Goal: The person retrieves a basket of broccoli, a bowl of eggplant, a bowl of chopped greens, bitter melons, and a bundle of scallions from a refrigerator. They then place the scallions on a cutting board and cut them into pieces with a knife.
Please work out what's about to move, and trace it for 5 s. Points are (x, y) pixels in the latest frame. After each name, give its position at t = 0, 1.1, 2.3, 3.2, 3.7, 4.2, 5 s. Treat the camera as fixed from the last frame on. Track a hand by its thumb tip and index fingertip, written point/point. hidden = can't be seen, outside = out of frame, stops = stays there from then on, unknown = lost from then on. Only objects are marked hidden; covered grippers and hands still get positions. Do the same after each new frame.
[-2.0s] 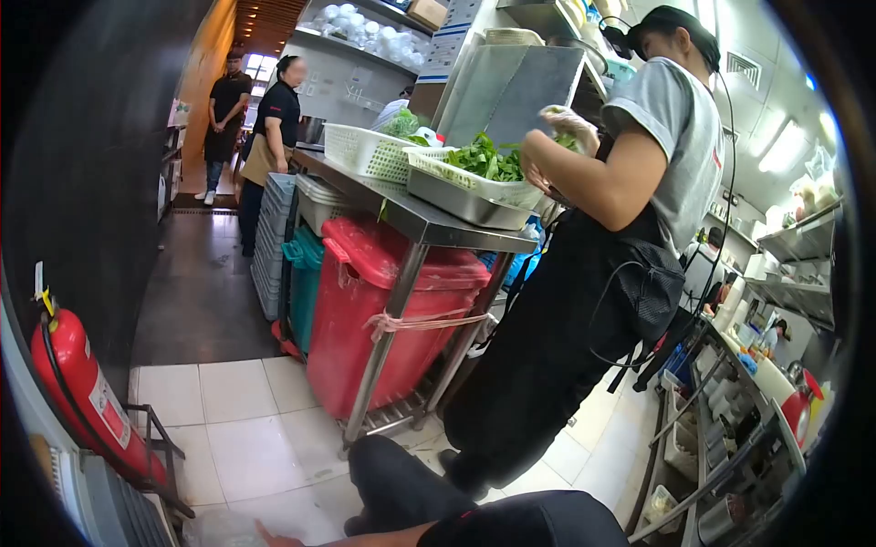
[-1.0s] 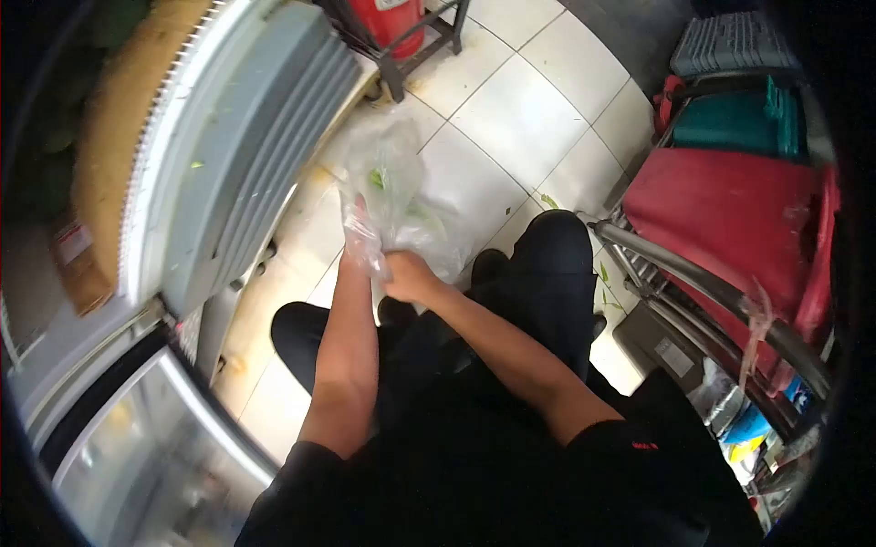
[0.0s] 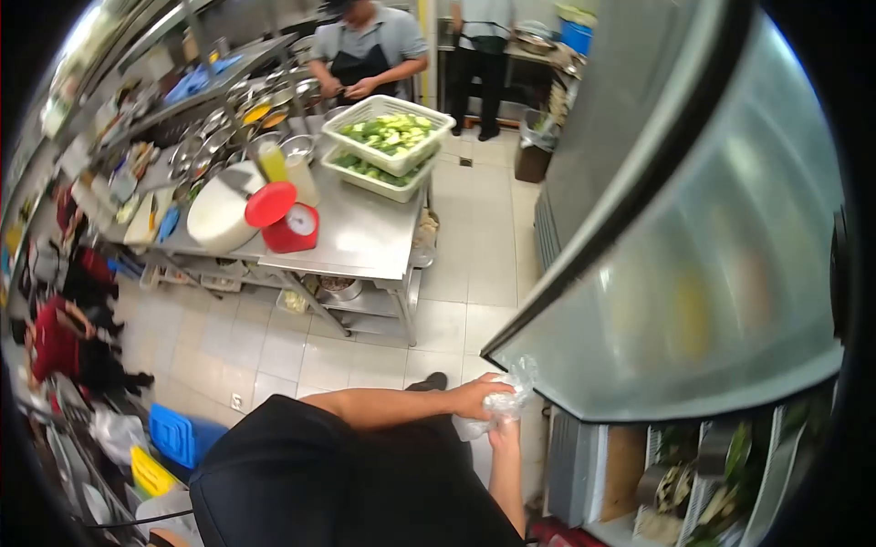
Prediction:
clear plastic bag: (502, 401) (490, 196) hidden hidden hidden hidden hidden
white basket of broccoli: (389, 133) (389, 133) (384, 135) (412, 186) (421, 222) (422, 322) (507, 413)
left hand: (491, 410)/(513, 389) (353, 209)/(354, 211) (358, 134)/(345, 145) (363, 195)/(363, 194) (350, 219)/(362, 219) (386, 265)/(416, 271) (502, 346)/(533, 363)
right hand: (503, 394)/(505, 383) (495, 208)/(515, 209) (429, 160)/(432, 161) (432, 237)/(440, 234) (428, 285)/(439, 287) unknown

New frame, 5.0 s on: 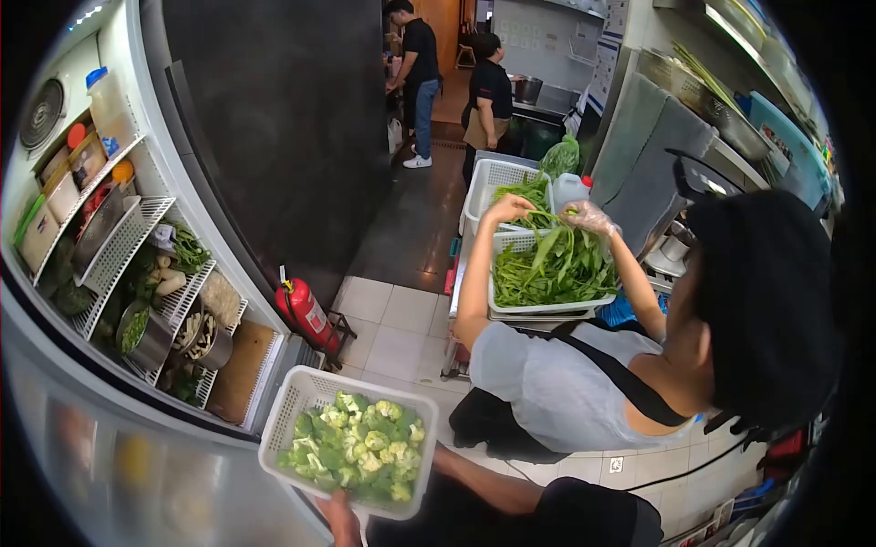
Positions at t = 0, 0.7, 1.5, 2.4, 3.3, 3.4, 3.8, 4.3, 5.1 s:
white basket of broccoli: (350, 442) (293, 378) (286, 392) (234, 399) (223, 401) (227, 403) (238, 397) stops
left hand: (343, 488)/(322, 469) (280, 415)/(275, 408) (269, 412)/(264, 406) (223, 406)/(227, 402) (216, 411)/(219, 399) (222, 412)/(226, 404) (234, 408)/(235, 410) (231, 415)/(237, 413) (237, 411)/(240, 409)

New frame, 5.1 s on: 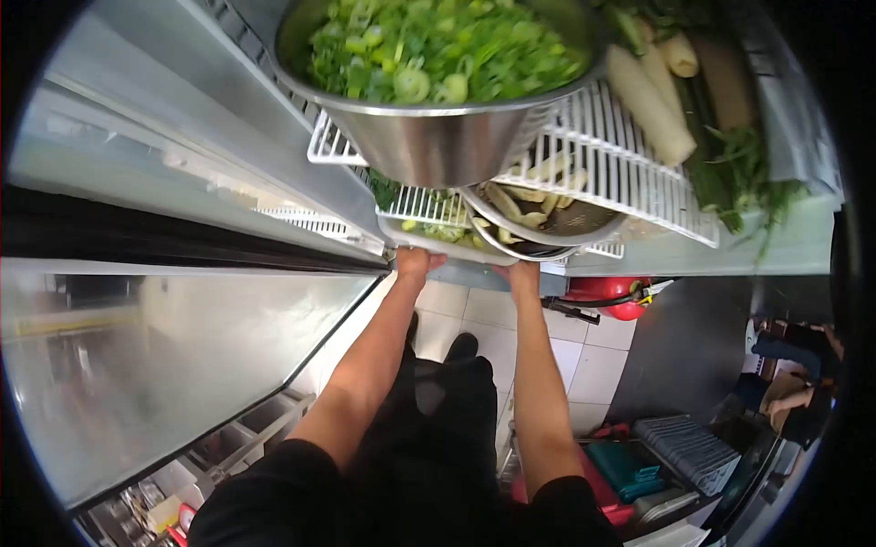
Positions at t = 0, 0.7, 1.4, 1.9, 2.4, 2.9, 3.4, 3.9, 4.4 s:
steel colander of cut eggplant: (545, 200) (545, 200) (523, 252) (554, 338) (541, 284) (511, 331) (526, 380) (645, 361) (678, 236)
steel bowl of cut eggplant: (527, 245) (527, 245) (516, 332) (534, 311) (546, 296) (554, 286) (554, 296) (554, 315) (552, 357)
steel pot of chopped greens: (435, 75) (435, 75) (435, 75) (435, 75) (435, 75) (435, 75) (435, 75) (432, 53) (315, 487)
left hand: (422, 234)/(429, 234) (416, 292)/(427, 293) (442, 280)/(455, 266) (512, 355)/(517, 324) (515, 303)/(514, 293) (465, 345)/(475, 331) (487, 384)/(474, 345) (419, 150)/(323, 129) (292, 533)/(263, 523)
right hand: (512, 246)/(517, 237) (568, 272)/(568, 261) (555, 312)/(551, 309) (554, 373)/(554, 369) (563, 309)/(563, 300) (557, 318)/(554, 321) (571, 417)/(565, 397) (680, 451)/(675, 418) (767, 393)/(745, 339)

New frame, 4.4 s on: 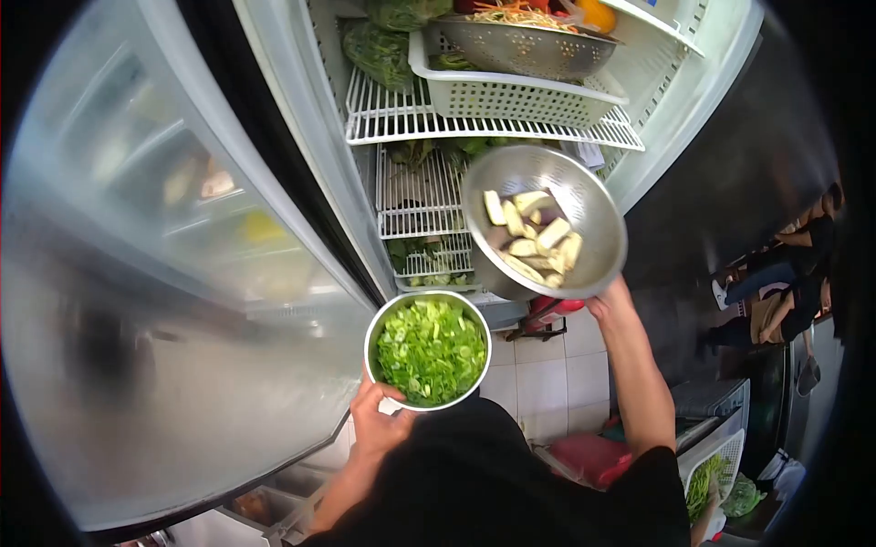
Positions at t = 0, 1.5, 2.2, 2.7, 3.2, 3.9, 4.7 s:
steel colander of cut eggplant: (543, 223) hidden hidden (460, 166) stops
steel pot of chopped greens: (428, 350) hidden hidden (458, 210) stops
left hand: (417, 397)/(400, 395) (496, 274)/(491, 272) (459, 402)/(461, 383) (446, 375)/(439, 372) (448, 366)/(448, 365) (446, 356)/(438, 354) (445, 353)/(439, 358)
right hand: (586, 242)/(573, 236) (530, 440)/(528, 440) (487, 439)/(486, 444) (496, 428)/(496, 430) (503, 440)/(504, 443) (500, 436)/(500, 440) (495, 439)/(494, 444)

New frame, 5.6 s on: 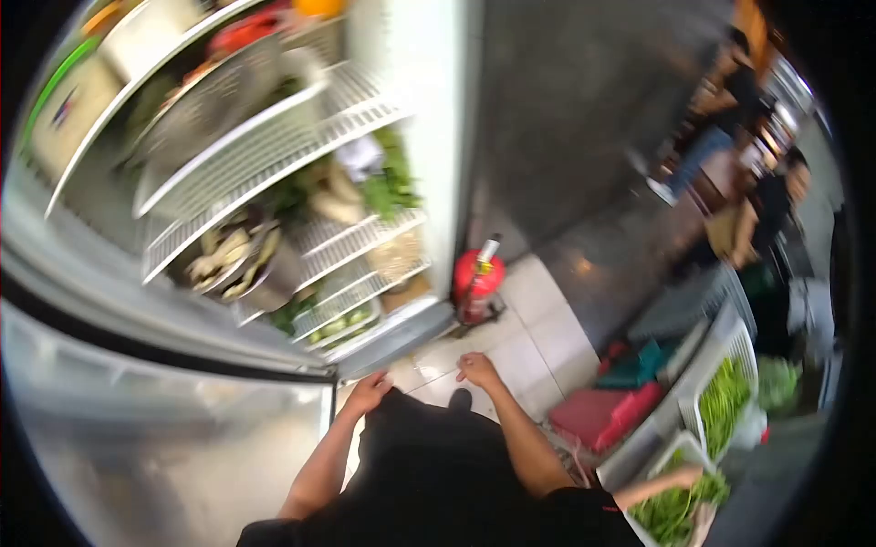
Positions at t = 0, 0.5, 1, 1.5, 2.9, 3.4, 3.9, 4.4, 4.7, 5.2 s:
curved bitter melon: hidden hidden hidden hidden (347, 327) (324, 376) (262, 342) (274, 339) (282, 333) (284, 340)
left hand: (389, 380)/(383, 368) (313, 211)/(310, 197) (219, 290)/(233, 296) (249, 309)/(272, 309) (331, 303)/(343, 289) (313, 374)/(322, 338) (258, 344)/(255, 318) (261, 344)/(255, 315) (254, 336)/(252, 311) (263, 344)/(258, 304)
right hand: (457, 364)/(460, 366) (308, 204)/(307, 193) (276, 240)/(280, 239) (282, 207)/(280, 194) (386, 360)/(389, 330) (289, 210)/(292, 199) (283, 207)/(285, 207) (285, 217)/(289, 215) (310, 224)/(312, 220) (345, 294)/(365, 277)

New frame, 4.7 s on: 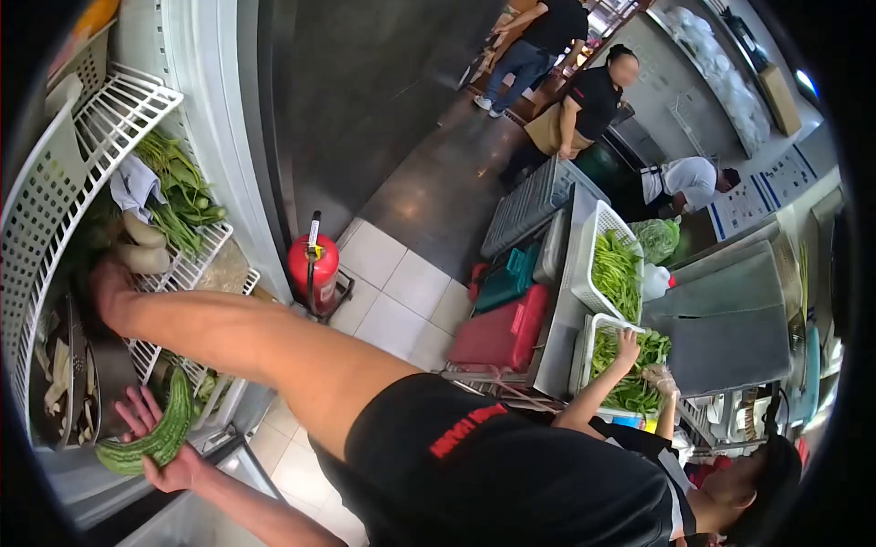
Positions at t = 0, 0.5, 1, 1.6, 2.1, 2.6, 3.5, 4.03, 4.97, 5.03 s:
curved bitter melon: (162, 440) (168, 447) (206, 451) (217, 464) (231, 506) (233, 498) (235, 489) (217, 423) hidden hidden
thick bitter melon: hidden (145, 323) (210, 410) (219, 425) (216, 461) (219, 457) (230, 449) (204, 379) (228, 316) (225, 310)
left hand: (141, 461)/(121, 434) (154, 465)/(122, 421) (203, 470)/(193, 392) (212, 482)/(217, 408) (208, 511)/(196, 440) (205, 501)/(203, 433) (209, 489)/(214, 424) (173, 422)/(194, 370) (65, 256)/(71, 240) (59, 260)/(66, 242)
right hand: (123, 293)/(124, 287) (190, 360)/(199, 328) (298, 445)/(285, 410) (72, 280)/(61, 268) (79, 269)/(66, 250) unknown

